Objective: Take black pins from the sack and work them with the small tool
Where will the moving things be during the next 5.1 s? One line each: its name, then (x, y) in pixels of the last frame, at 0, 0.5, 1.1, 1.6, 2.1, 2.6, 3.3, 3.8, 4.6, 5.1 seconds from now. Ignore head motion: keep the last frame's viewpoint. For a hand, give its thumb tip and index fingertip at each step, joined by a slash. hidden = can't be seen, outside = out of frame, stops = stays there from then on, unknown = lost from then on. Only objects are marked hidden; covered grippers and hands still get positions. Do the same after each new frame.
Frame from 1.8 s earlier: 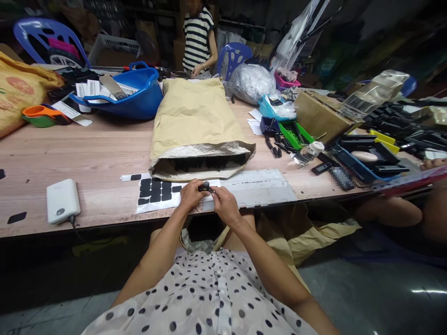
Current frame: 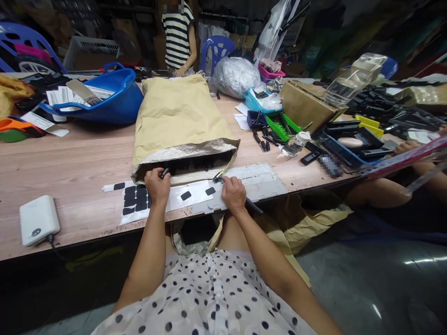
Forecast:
small hammer with black handle: (219, 178) (220, 177) (206, 189) (201, 192) (220, 175) (220, 175) (220, 176) (219, 177) (221, 175) (204, 187)
black pin: (164, 173) (198, 193) (198, 192) (197, 194) (199, 192) (199, 227) hidden hidden hidden hidden
left hand: (168, 174)/(166, 171) (196, 196)/(199, 191) (198, 194)/(201, 190) (198, 196)/(201, 192) (199, 194)/(200, 191) (199, 230)/(201, 227) (175, 169)/(176, 168) (169, 171)/(168, 171) (197, 193)/(199, 189) (198, 193)/(200, 189)
right hand: (226, 184)/(221, 176) (227, 183)/(222, 177) (213, 196)/(206, 189) (208, 197)/(200, 191) (229, 183)/(223, 176) (228, 183)/(223, 176) (227, 184)/(222, 176) (226, 184)/(221, 176) (226, 183)/(220, 176) (212, 194)/(205, 188)

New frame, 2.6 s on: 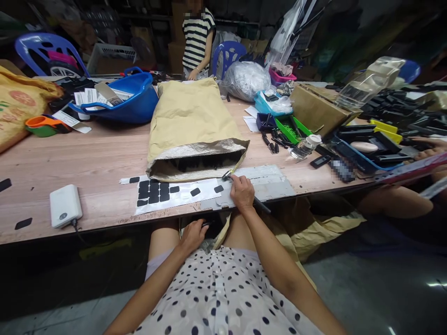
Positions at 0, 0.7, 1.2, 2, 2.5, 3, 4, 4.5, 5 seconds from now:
small hammer with black handle: (228, 175) (227, 176) (227, 176) (229, 175) (212, 185) (210, 184) (227, 174) stops
black pin: hidden hidden hidden (207, 189) (204, 189) (205, 190) (207, 230) hidden hidden
left hand: (205, 227)/(207, 225) (185, 167)/(186, 166) (179, 169)/(178, 168) (205, 191)/(207, 188) (206, 191)/(207, 188) (205, 192)/(207, 190) (205, 232)/(207, 231) (202, 185)/(203, 184) (184, 168)/(181, 167)
right hand: (235, 183)/(230, 176) (235, 184)/(229, 176) (234, 184)/(229, 176) (234, 183)/(228, 176) (219, 192)/(213, 186) (217, 191)/(210, 184) (234, 181)/(229, 174) stops

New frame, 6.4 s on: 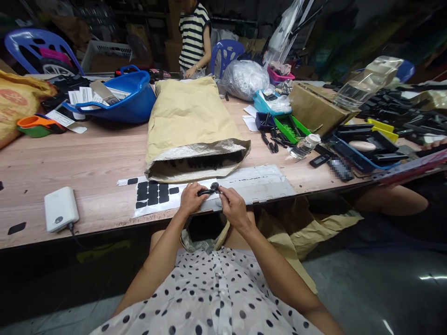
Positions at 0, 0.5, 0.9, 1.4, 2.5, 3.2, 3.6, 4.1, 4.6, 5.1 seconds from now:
small hammer with black handle: (215, 187) (220, 176) (225, 175) (224, 175) (223, 176) (224, 175) (217, 183) (212, 185) (223, 174) (228, 173)
black pin: (206, 192) (206, 192) (206, 192) (210, 228) hidden hidden hidden hidden hidden hidden
left hand: (206, 194)/(207, 191) (207, 195)/(208, 192) (207, 193)/(207, 192) (208, 231)/(211, 230) (174, 167)/(173, 166) (204, 193)/(205, 190) stops
right hand: (221, 194)/(214, 188) (227, 183)/(220, 177) (232, 181)/(226, 175) (230, 181)/(226, 175) (229, 182)/(225, 176) (231, 181)/(226, 175) (224, 190)/(217, 184) (219, 193)/(211, 187) (231, 181)/(224, 176) (235, 180)/(231, 175)

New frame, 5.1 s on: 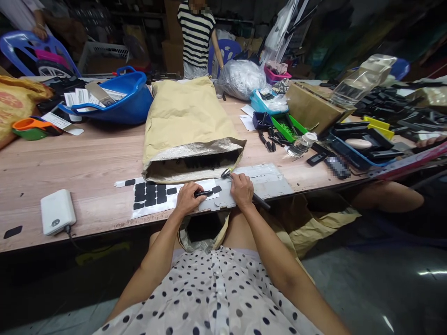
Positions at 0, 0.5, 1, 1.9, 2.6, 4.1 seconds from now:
small hammer with black handle: (226, 173) (226, 174) (226, 173) (225, 174) (228, 173) (212, 187)
black pin: (203, 194) (212, 229) hidden hidden hidden hidden
left hand: (203, 195)/(203, 192) (209, 230)/(211, 229) (196, 176)/(195, 179) (202, 193)/(204, 189) stops
right hand: (233, 180)/(230, 174) (233, 180)/(230, 174) (232, 180)/(229, 174) (233, 180)/(229, 174) (234, 180)/(228, 174) (219, 194)/(211, 187)

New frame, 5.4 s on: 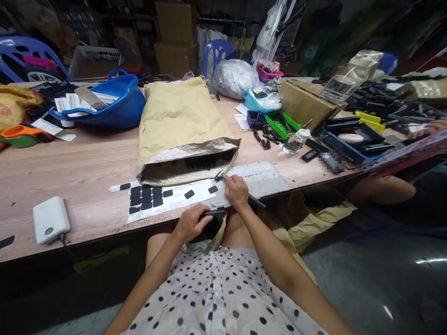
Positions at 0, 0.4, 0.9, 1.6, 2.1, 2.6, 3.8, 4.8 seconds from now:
small hammer with black handle: (220, 176) (220, 176) (218, 177) (220, 175) (220, 176) (209, 188) (221, 175) (220, 175)
left hand: (208, 215)/(210, 214) (204, 233)/(206, 232) (188, 166)/(188, 167) (197, 192)/(198, 190) (200, 193)/(201, 189) (202, 192)/(203, 190) (202, 196)/(202, 190) (206, 235)/(206, 236)
right hand: (227, 182)/(222, 177) (227, 182)/(222, 177) (226, 183)/(221, 177) (226, 182)/(222, 177) (228, 182)/(222, 176) (217, 195)/(209, 189) (229, 181)/(224, 176) (228, 181)/(223, 176)

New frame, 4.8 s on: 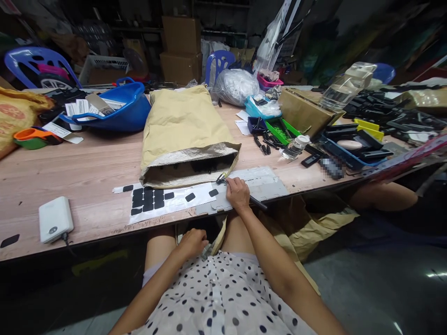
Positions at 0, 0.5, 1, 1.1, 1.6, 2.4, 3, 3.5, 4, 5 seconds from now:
small hammer with black handle: (221, 179) (221, 179) (221, 181) (222, 180) (222, 179) (209, 185) (224, 178) stops
black pin: hidden hidden hidden (189, 174) (203, 190) (204, 190) (205, 192) (204, 193) (204, 231) hidden
right hand: (229, 185)/(224, 179) (228, 186)/(224, 180) (229, 186)/(224, 181) (229, 186)/(224, 180) (230, 185)/(224, 180) (216, 193)/(208, 188) (231, 183)/(226, 178) stops

